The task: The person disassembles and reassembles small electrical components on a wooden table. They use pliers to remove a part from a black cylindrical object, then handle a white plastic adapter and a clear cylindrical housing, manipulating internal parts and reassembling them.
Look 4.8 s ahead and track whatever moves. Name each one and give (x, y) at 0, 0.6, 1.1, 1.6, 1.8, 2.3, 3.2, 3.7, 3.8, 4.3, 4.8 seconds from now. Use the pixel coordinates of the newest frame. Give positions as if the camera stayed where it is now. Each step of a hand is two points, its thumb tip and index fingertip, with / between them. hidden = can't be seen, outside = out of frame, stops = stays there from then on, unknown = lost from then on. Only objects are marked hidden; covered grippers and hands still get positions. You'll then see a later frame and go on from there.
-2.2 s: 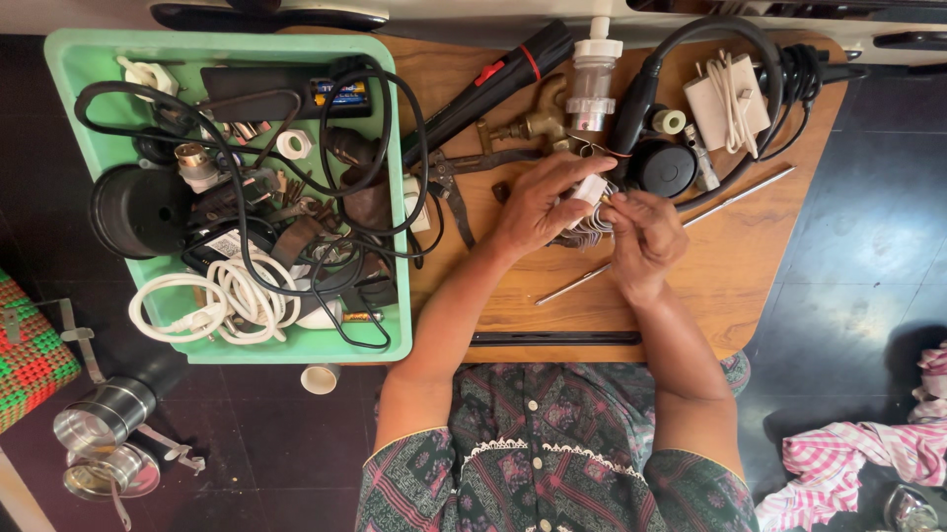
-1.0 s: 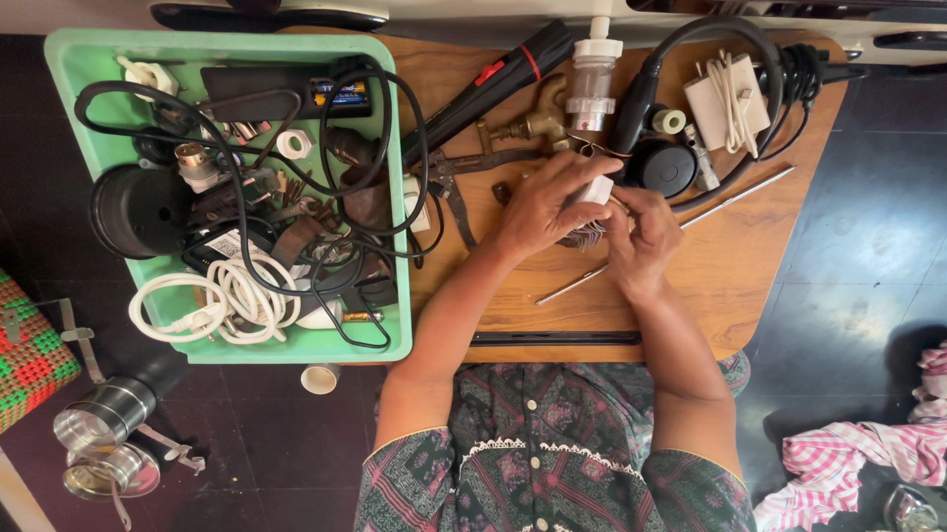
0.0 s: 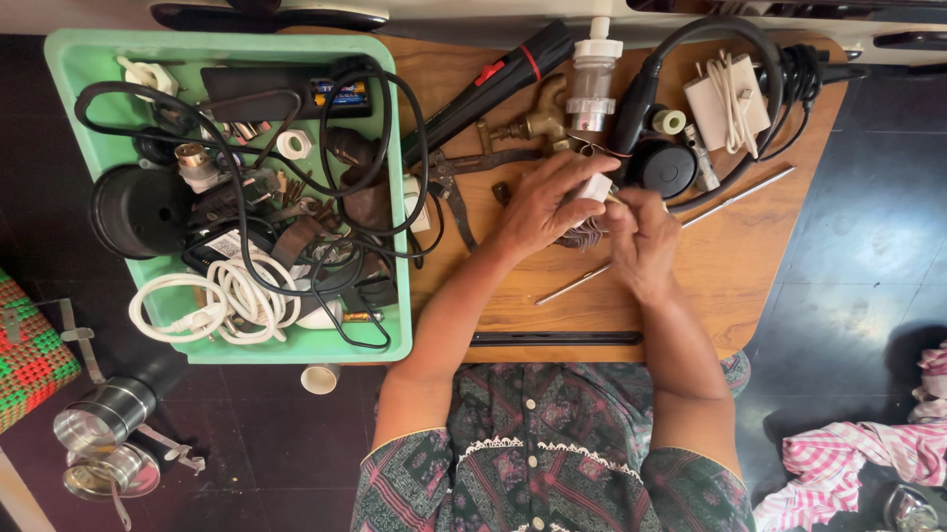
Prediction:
white three-pin plug adapter: (595, 189) (591, 188) (593, 189) (592, 189) (552, 179) (549, 177) (574, 182) (581, 185) (573, 181) stops
left hand: (598, 210)/(614, 161) (596, 199)/(608, 158) (598, 205)/(613, 160) (596, 208)/(610, 159) (522, 174)/(564, 141) (514, 163)/(562, 135) (576, 198)/(589, 161) (586, 200)/(594, 163) (578, 193)/(587, 157) (585, 198)/(591, 159) (576, 191)/(587, 154)
right hand: (609, 200)/(620, 195) (607, 212)/(625, 197) (614, 208)/(632, 191) (608, 205)/(625, 197) (576, 233)/(572, 221) (559, 250)/(538, 227) (581, 219)/(590, 211) (587, 227)/(602, 201) (583, 225)/(598, 206) (583, 214)/(596, 206) (584, 226)/(603, 202)

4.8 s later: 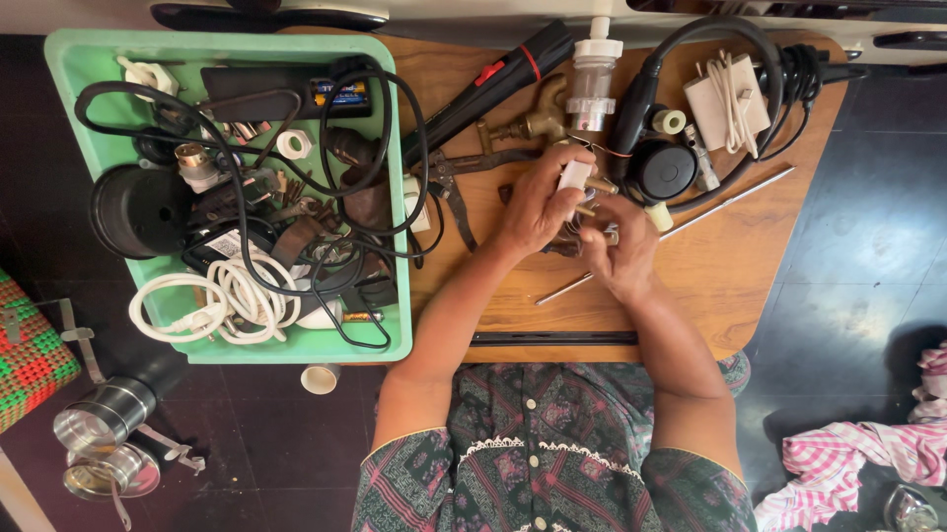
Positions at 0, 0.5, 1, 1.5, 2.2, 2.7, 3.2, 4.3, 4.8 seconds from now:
white three-pin plug adapter: (574, 179) (578, 180) (577, 181) (584, 188) (595, 194) (592, 197) (582, 185) (586, 180) (592, 191)
left hand: (577, 191)/(587, 154) (583, 193)/(589, 157) (583, 196)/(588, 155) (589, 201)/(597, 168) (603, 213)/(612, 161) (603, 214)/(606, 168) (588, 195)/(594, 162) (600, 207)/(592, 143) (576, 187)/(596, 154)
right hand: (585, 226)/(604, 203) (584, 213)/(596, 202) (593, 209)/(593, 205) (581, 214)/(590, 213) (600, 205)/(621, 191) (610, 209)/(609, 203) (585, 216)/(587, 205) (615, 203)/(609, 197) (574, 223)/(630, 164)

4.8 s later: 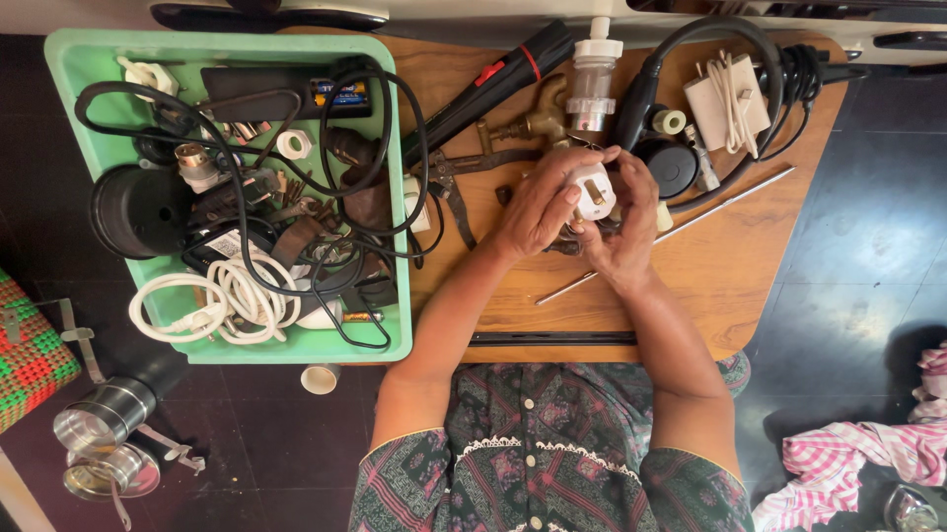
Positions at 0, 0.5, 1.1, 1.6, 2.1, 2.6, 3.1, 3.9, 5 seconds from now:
left hand: (576, 187)/(596, 153) (586, 192)/(609, 170) (599, 194)/(607, 164) (558, 178)/(567, 150) (428, 256)/(435, 226) (313, 244)/(295, 209) (444, 223)/(436, 195) (632, 229)/(625, 150) (619, 244)/(620, 159)
right hand: (575, 223)/(630, 164) (598, 203)/(627, 172) (606, 196)/(627, 163) (593, 189)/(610, 160) (601, 186)/(592, 165) (603, 185)/(607, 161) (599, 185)/(605, 164) (650, 185)/(639, 176) (634, 192)/(638, 189)

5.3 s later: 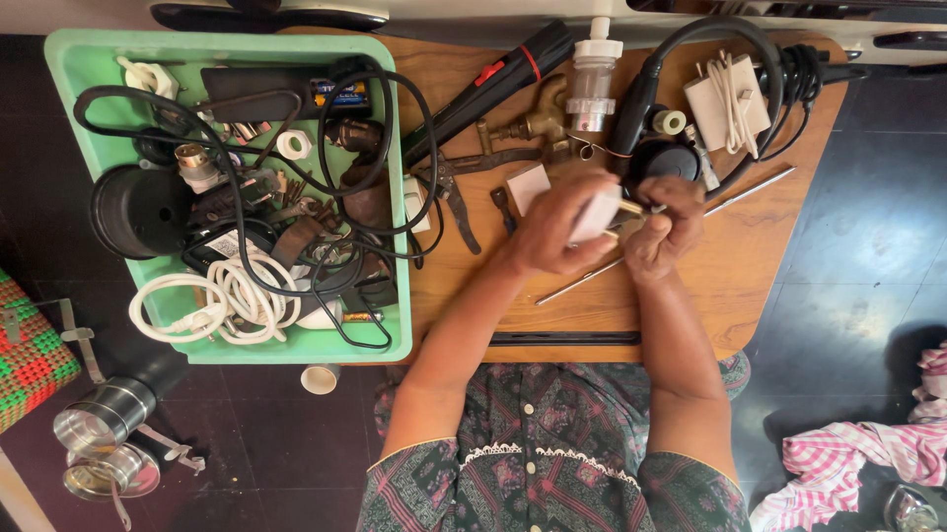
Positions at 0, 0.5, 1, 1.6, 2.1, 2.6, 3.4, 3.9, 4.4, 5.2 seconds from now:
white three-pin plug adapter: (595, 213) (500, 166) (489, 170) stops
clear cylindrical housing with white cap: (593, 83) (593, 83) (593, 83) (598, 75) (624, 204) (596, 230) (605, 199) (609, 196) (613, 209) (610, 200)
left hand: (608, 237)/(604, 178) (516, 165)/(512, 128) (566, 135)/(592, 93) (580, 126)/(605, 81) (586, 207)/(610, 171) (596, 259)/(626, 192) (606, 217)/(607, 164) (603, 217)/(606, 162) (616, 247)/(621, 174) (615, 235)/(623, 164)
right hand: (654, 221)/(657, 193) (687, 172)/(683, 163) (668, 171)/(659, 164) (662, 171)/(652, 162) (621, 261)/(674, 201) (626, 228)/(590, 221) (623, 210)/(635, 205) (627, 203)/(642, 202) (646, 200)/(638, 165) (641, 194)/(630, 187)

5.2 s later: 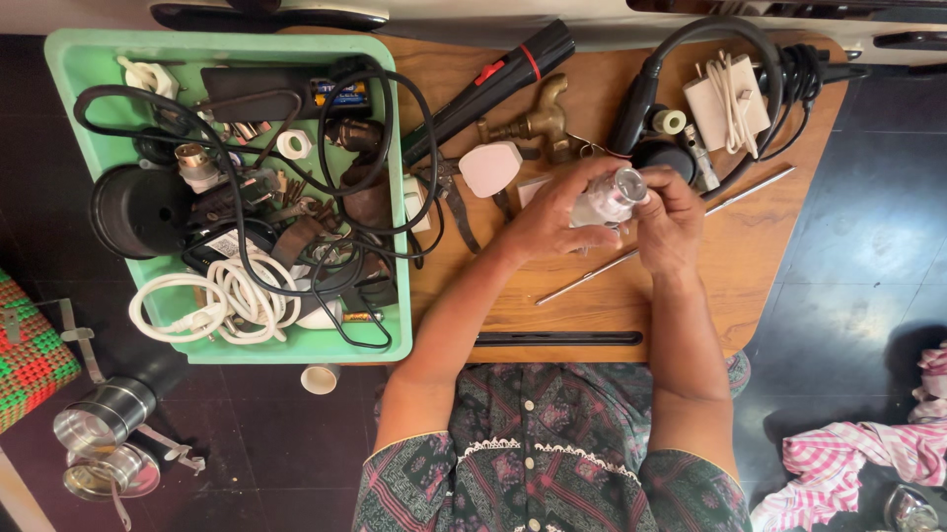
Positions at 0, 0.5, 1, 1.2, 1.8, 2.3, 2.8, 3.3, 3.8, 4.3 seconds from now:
clear cylindrical housing with white cap: (610, 199) (613, 191) (605, 201) (610, 207) (611, 200) (596, 197) (615, 203) (613, 214) (610, 224) (619, 241)
left hand: (614, 234)/(623, 163) (617, 215)/(623, 151) (616, 223)/(620, 176) (627, 242)/(629, 179) (618, 230)/(615, 165) (607, 216)/(608, 151) (614, 217)/(611, 178) (603, 207)/(602, 185) (618, 237)/(604, 206) (619, 211)/(619, 209)
right hand: (641, 194)/(630, 186) (647, 194)/(647, 186) (633, 208)/(638, 195) (630, 216)/(644, 206) (649, 227)/(668, 178) (594, 224)/(616, 185) (665, 216)/(647, 182) (632, 223)/(641, 186) (640, 212)/(630, 201) (602, 265)/(654, 226)

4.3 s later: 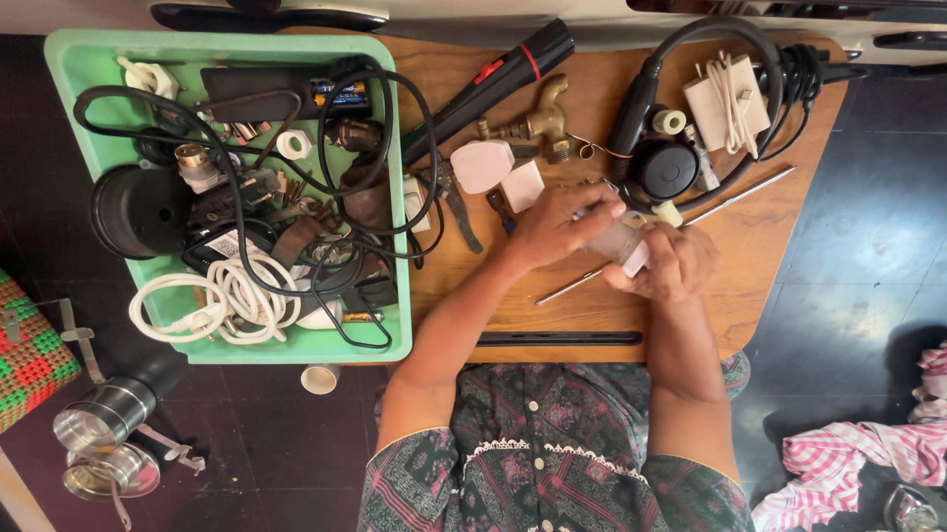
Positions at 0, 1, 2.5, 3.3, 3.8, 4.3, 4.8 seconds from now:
clear cylindrical housing with white cap: (617, 241) (598, 176) stops
black cylindrical bulb holder: (355, 134) (355, 134) (500, 238) (602, 133) (626, 124) (609, 132) (613, 141)
left hand: (618, 211)/(617, 209) (567, 181)/(567, 156) (481, 261)/(498, 227) (601, 143)/(593, 97) (609, 144)/(610, 95) (603, 144)/(595, 106) (597, 162)/(601, 114)
right hand: (600, 264)/(653, 225) (584, 201)/(629, 192) (616, 202)/(639, 158) (614, 165)/(642, 116) (645, 139)/(648, 104) (615, 156)/(640, 110) (614, 163)/(636, 121)

